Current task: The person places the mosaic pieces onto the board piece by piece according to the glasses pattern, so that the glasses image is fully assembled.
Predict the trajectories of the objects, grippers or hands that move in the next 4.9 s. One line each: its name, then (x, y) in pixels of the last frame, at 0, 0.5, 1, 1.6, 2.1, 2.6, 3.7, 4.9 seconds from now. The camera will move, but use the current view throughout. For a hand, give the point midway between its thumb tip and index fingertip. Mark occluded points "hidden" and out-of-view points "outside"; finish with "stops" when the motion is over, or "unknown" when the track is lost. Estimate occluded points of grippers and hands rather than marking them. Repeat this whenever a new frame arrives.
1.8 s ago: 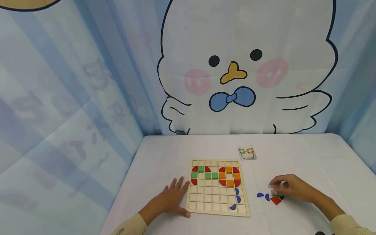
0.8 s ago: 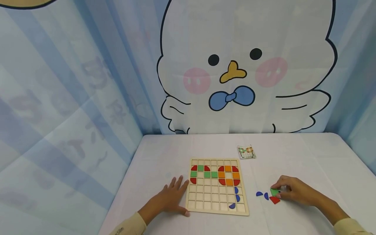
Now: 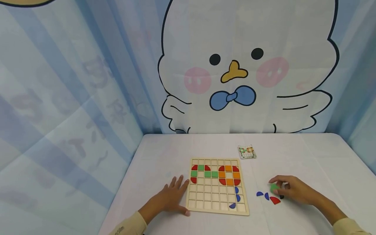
green square tile: (274, 187) (261, 181) (238, 182) (219, 180) (207, 180) (201, 181) stops
right hand: (270, 187) (257, 182) (238, 181) (220, 180) (208, 179) (203, 180) (202, 179) (269, 195)

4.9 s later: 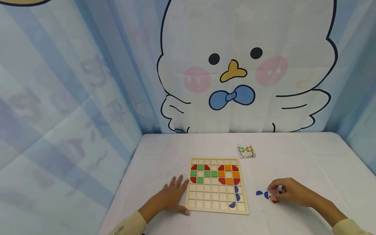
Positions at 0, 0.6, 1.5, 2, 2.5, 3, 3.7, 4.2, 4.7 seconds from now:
red quarter-circle tile: (274, 201) (273, 198) (274, 196) (259, 190) (236, 186) (218, 185) (208, 179) stops
right hand: (268, 194) (271, 199) (268, 197) (254, 191) (232, 189) (216, 187) (206, 181) stops

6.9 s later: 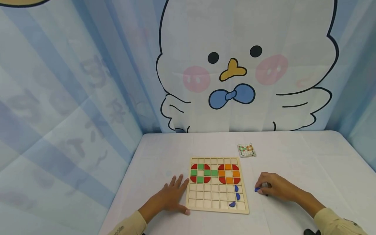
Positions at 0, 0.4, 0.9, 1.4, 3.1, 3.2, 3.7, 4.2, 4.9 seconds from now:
blue semicircle tile: (257, 189) (257, 190) (251, 184) (230, 183) (194, 185) stops
right hand: (256, 190) (255, 190) (249, 185) (229, 183) (194, 186) (194, 186) (200, 184) (238, 184) (264, 193)

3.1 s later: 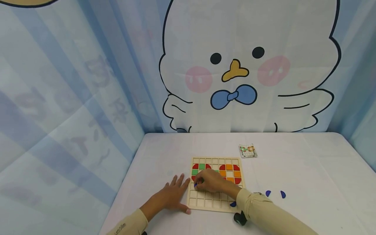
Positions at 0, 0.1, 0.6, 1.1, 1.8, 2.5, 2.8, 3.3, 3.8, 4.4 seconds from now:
blue semicircle tile: (268, 193) (268, 193) (268, 193) (268, 192) (268, 191) (267, 191) (267, 191) (263, 191) (242, 186) (212, 186)
right hand: (195, 186) (196, 186) (201, 184) (239, 185) (265, 193) (265, 193) (264, 193) (259, 193) (241, 187) (212, 187)

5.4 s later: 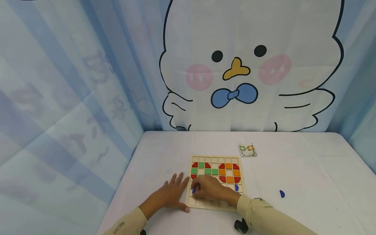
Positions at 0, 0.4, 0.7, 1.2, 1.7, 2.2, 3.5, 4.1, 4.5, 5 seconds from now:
blue semicircle tile: (282, 194) (282, 194) (282, 194) (282, 194) (282, 194) (282, 194) (276, 195) (231, 186) (211, 196) (201, 199)
right hand: (193, 192) (194, 191) (195, 192) (198, 190) (235, 180) (274, 185) (273, 192) (231, 187) (211, 196) (201, 199)

